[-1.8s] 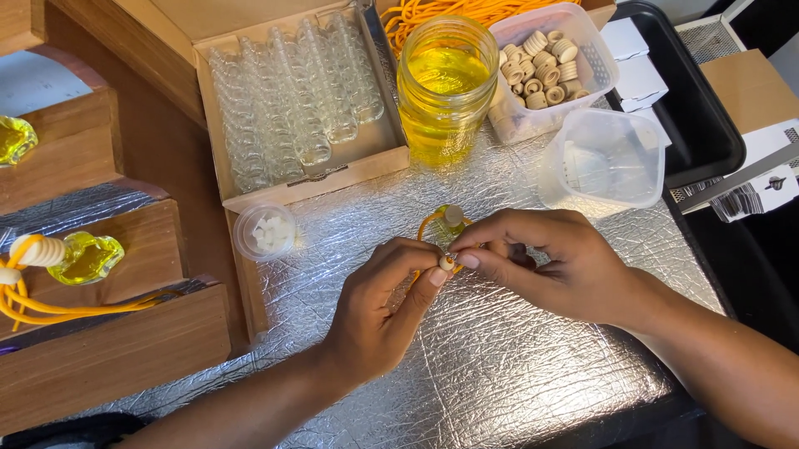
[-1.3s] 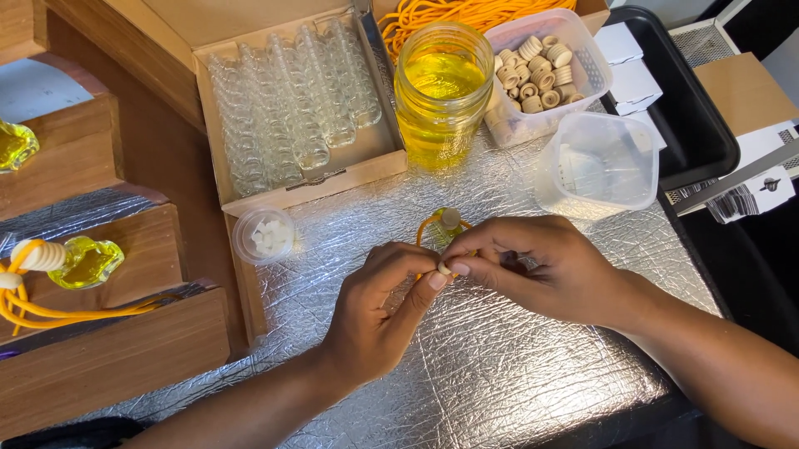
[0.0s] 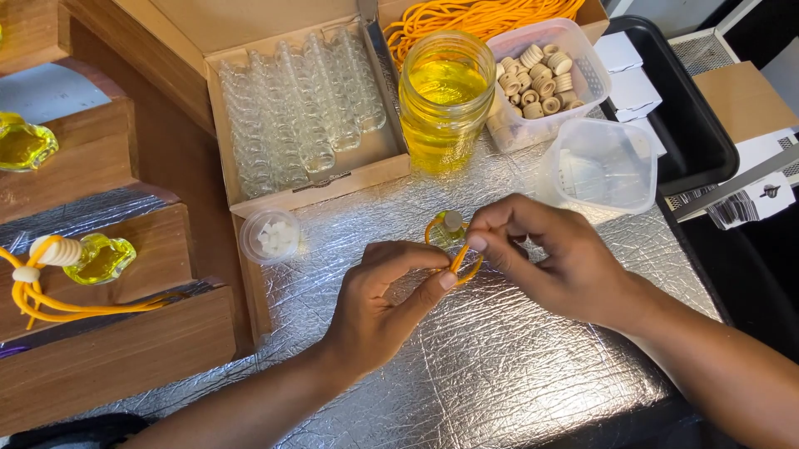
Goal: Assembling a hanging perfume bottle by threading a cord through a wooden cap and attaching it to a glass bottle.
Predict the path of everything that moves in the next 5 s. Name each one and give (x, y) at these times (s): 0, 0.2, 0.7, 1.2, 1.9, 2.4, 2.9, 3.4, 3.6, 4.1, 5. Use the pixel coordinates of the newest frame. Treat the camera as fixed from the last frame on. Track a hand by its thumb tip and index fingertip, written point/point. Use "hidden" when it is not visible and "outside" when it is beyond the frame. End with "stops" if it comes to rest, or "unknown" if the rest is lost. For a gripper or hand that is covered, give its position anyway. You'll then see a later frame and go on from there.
small perfume bottle with wooden cap: (449, 228) (449, 228) (449, 228) (449, 228) (449, 228) (449, 228) (449, 228) (441, 222) (443, 222) (442, 226) (428, 224)
orange cord: (461, 258) (472, 248) (526, 221) (445, 269) (458, 292) (448, 285) (451, 279) (435, 291) (437, 289) (441, 303) (433, 299)
small wooden bead: (451, 272) (453, 273) hidden hidden (442, 261) (449, 266) (450, 251) (436, 234) stops
left hand: (450, 281)/(456, 271) (452, 283)/(456, 271) (438, 261)/(431, 237) (459, 285)/(455, 316) (436, 262)/(438, 301) (441, 243)/(444, 280) (449, 262)/(460, 268) (435, 241)/(453, 248) (437, 242)/(449, 256) (436, 245)/(447, 263) (425, 228)/(429, 257)
right hand: (478, 250)/(472, 238) (507, 219)/(503, 211) (632, 192)/(628, 192) (462, 340)/(477, 343) (449, 297)/(479, 293) (448, 305)/(467, 309) (448, 299)/(473, 305) (432, 330)/(464, 328) (436, 324)/(457, 327) (433, 283)/(441, 298) (444, 293)/(448, 311)

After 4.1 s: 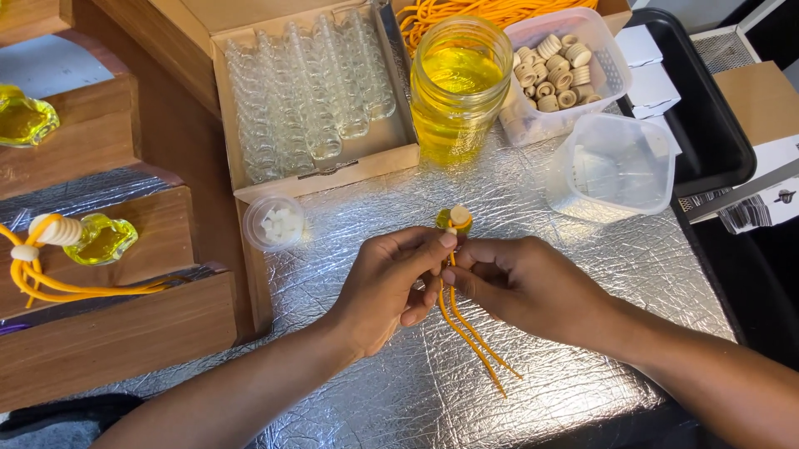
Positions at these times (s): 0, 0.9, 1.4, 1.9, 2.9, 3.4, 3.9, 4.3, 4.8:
left hand: (449, 240)/(458, 258) (439, 223)/(441, 252) (447, 247)/(467, 257) (447, 249)/(459, 263) (451, 257)/(469, 269) (458, 263)/(471, 281) (459, 265)/(471, 284) (457, 266)/(472, 284) (457, 265)/(463, 292)
right hand: (443, 278)/(451, 294) (455, 289)/(458, 308) (462, 252)/(439, 204) (451, 246)/(452, 213) (465, 244)/(469, 207) (461, 251)/(456, 189) (465, 237)/(455, 212) (476, 240)/(464, 193) (457, 248)/(453, 261)

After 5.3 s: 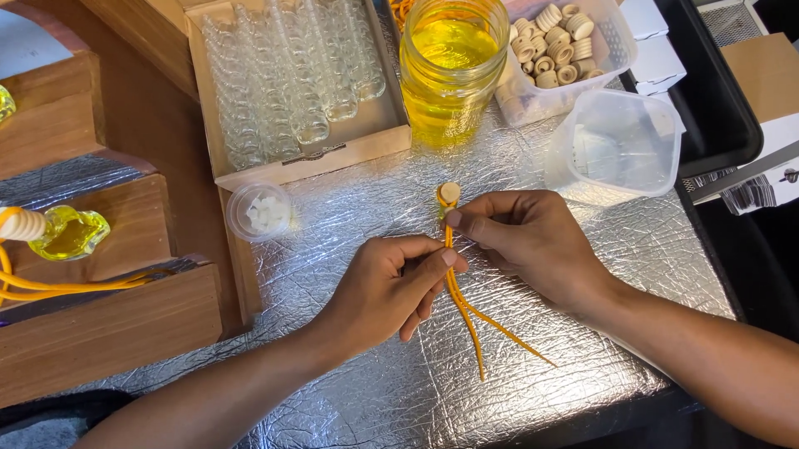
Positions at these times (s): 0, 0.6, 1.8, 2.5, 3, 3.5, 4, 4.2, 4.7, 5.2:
small perfume bottle with wooden cap: (448, 197) (448, 197) (446, 200) (446, 197) (453, 191) (444, 201) (435, 183) (421, 168) (406, 167) (409, 171)
orange cord: (454, 289) (457, 293) (450, 294) (452, 293) (389, 225) (337, 238) stops
left hand: (449, 255)/(447, 292) (454, 260)/(451, 296) (434, 232)/(444, 287) (446, 252)/(448, 286) (411, 218)/(398, 222) (446, 271)/(442, 234) (440, 268)/(435, 215) (428, 247)/(419, 197) (432, 251)/(422, 208) (436, 258)/(426, 232)
right hand: (457, 225)/(450, 235) (455, 218)/(453, 235) (459, 194)/(453, 223) (452, 227)/(452, 183) (447, 222)/(465, 182) (449, 222)/(469, 198) (455, 206)/(442, 167) (449, 210)/(438, 154) (440, 220)/(423, 165) (447, 217)/(428, 173)

